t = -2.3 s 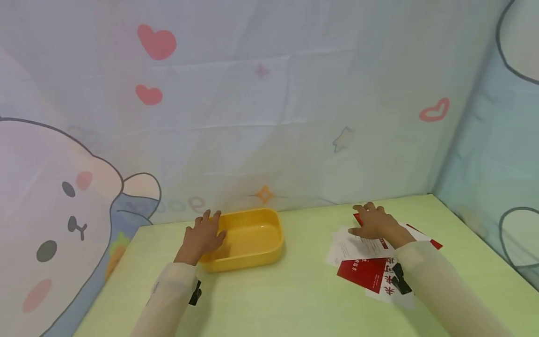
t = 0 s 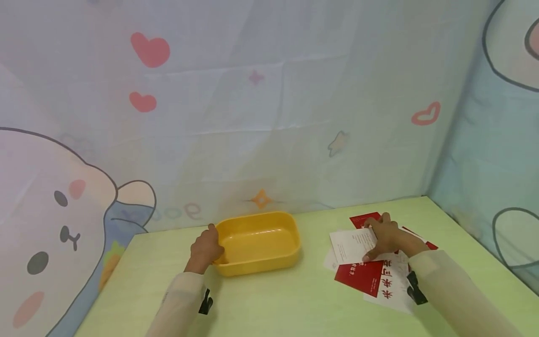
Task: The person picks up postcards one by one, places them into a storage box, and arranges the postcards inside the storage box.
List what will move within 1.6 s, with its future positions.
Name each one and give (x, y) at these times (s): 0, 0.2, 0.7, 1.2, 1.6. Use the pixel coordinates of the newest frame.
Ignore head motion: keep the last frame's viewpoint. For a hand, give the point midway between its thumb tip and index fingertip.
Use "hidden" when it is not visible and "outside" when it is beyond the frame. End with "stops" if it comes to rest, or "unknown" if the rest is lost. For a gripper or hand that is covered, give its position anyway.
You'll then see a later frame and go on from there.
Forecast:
yellow plastic storage box: (256, 243) (262, 243) (270, 242) stops
white postcard with small print and red label: (360, 246) (360, 245) (361, 240) (354, 229) (346, 212)
left hand: (227, 231) (231, 229) (239, 227) (241, 233) (243, 235)
right hand: (365, 236) (365, 234) (370, 226) (367, 215) (360, 204)

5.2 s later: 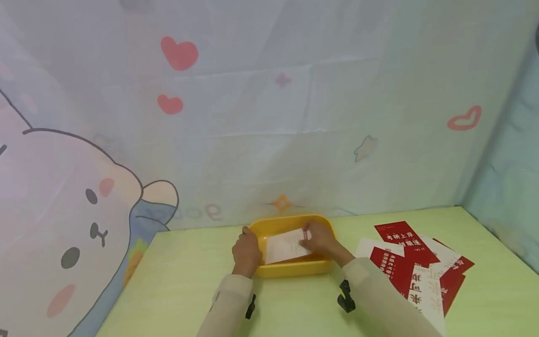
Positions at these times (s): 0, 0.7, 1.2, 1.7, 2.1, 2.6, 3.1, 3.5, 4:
right hand: (307, 232) (309, 237) (308, 236) (307, 237) (308, 241) (307, 241) (308, 233) (305, 226) (314, 216)

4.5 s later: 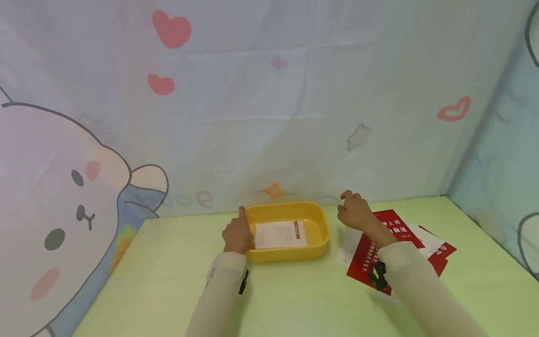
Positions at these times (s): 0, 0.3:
right hand: (341, 200) (355, 220)

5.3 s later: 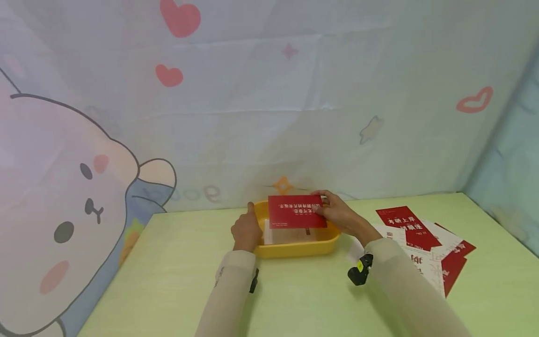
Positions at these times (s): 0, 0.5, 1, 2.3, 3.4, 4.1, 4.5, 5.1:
red postcard with two lines of white text: (297, 212) (295, 219) (292, 222) (290, 228) stops
right hand: (315, 198) (313, 203) (309, 208) (308, 214) (308, 218) (305, 214) (308, 207) (331, 196)

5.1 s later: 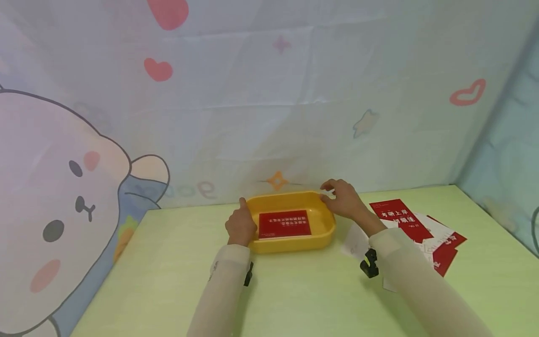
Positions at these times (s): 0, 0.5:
right hand: (325, 191) (342, 195)

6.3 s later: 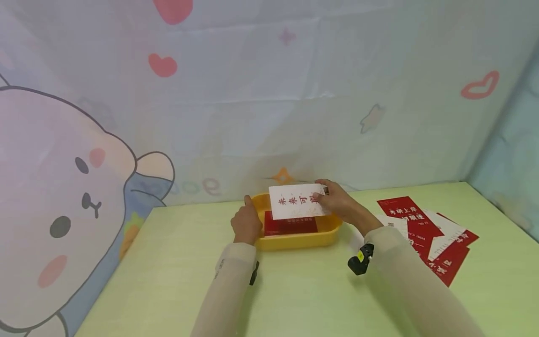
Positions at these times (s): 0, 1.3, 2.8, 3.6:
white postcard with four large red characters: (299, 201) (291, 215) (290, 221) (289, 222)
right hand: (318, 187) (309, 199) (309, 205) (306, 210)

